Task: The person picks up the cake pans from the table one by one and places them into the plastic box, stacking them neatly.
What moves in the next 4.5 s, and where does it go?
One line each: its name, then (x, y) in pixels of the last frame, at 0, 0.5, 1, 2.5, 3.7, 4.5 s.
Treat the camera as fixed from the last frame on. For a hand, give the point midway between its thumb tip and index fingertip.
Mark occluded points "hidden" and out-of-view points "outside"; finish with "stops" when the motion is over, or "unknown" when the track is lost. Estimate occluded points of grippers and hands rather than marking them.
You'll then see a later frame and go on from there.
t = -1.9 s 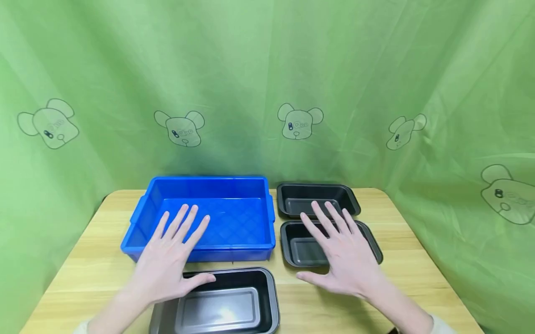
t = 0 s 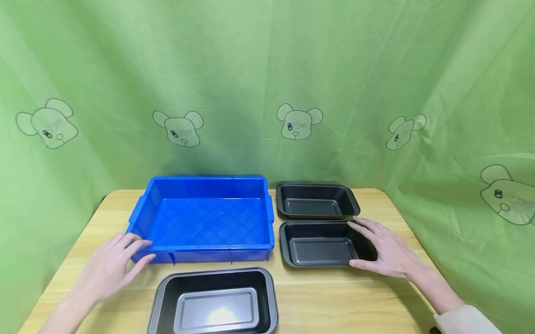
dark metal loaf pan: (329, 244) (329, 244) (329, 244) (330, 244) (333, 225) (302, 204)
right hand: (361, 241) (364, 237) (369, 229) (369, 224) (384, 211) (356, 191)

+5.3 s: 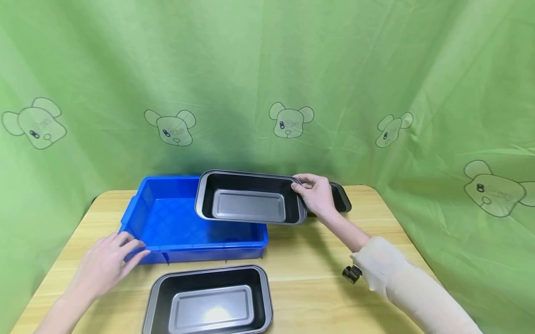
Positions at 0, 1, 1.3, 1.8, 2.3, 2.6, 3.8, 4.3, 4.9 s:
dark metal loaf pan: (251, 198) (214, 199) (205, 201) (195, 206) (191, 217) (188, 218) (184, 223) stops
right hand: (305, 181) (270, 179) (261, 180) (250, 185) (243, 193) (240, 194) (240, 203) (245, 193) (261, 198)

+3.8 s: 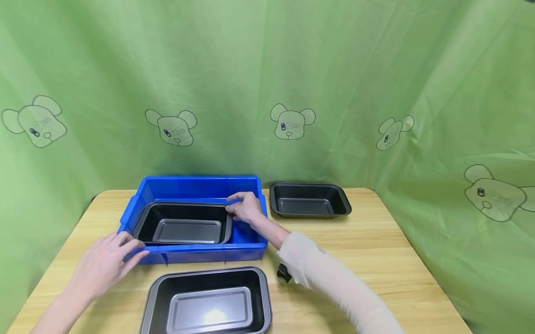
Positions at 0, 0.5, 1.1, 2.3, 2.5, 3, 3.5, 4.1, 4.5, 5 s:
right hand: (240, 204) (246, 194) (261, 199) (284, 245) (282, 254) (272, 268) (265, 271) stops

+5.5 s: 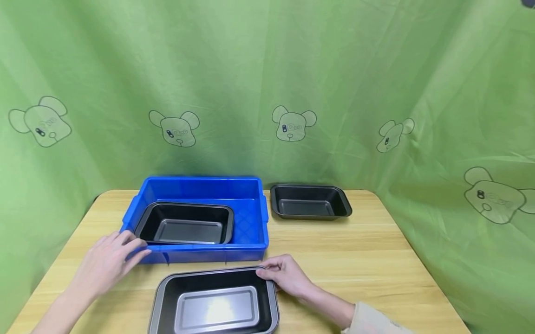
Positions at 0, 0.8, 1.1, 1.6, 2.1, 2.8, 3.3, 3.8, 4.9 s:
dark metal loaf pan: (215, 302) (227, 293) (234, 290) (240, 283) (244, 268) (245, 248) (241, 230) (233, 217) (205, 211)
right hand: (269, 269) (283, 262) (290, 258) (297, 250) (301, 238) (301, 218) (297, 205) (288, 194) (258, 186)

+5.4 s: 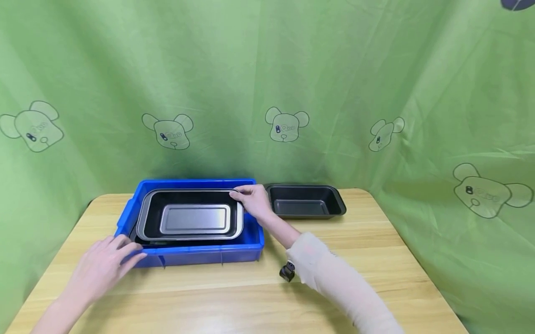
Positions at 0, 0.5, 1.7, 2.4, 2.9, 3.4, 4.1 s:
dark metal loaf pan: (191, 215) (184, 218) (181, 223) stops
right hand: (244, 191) (237, 194) (232, 201) (235, 206) (239, 202) (255, 186) (296, 183)

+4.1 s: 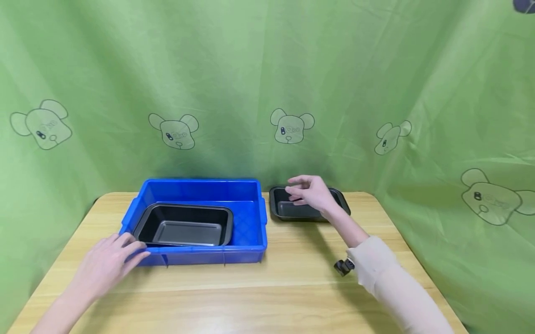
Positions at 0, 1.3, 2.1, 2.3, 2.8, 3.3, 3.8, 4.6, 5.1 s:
right hand: (300, 185) (362, 197) (357, 200) (355, 199) (353, 200) (352, 200) (354, 203) (357, 207) (360, 209)

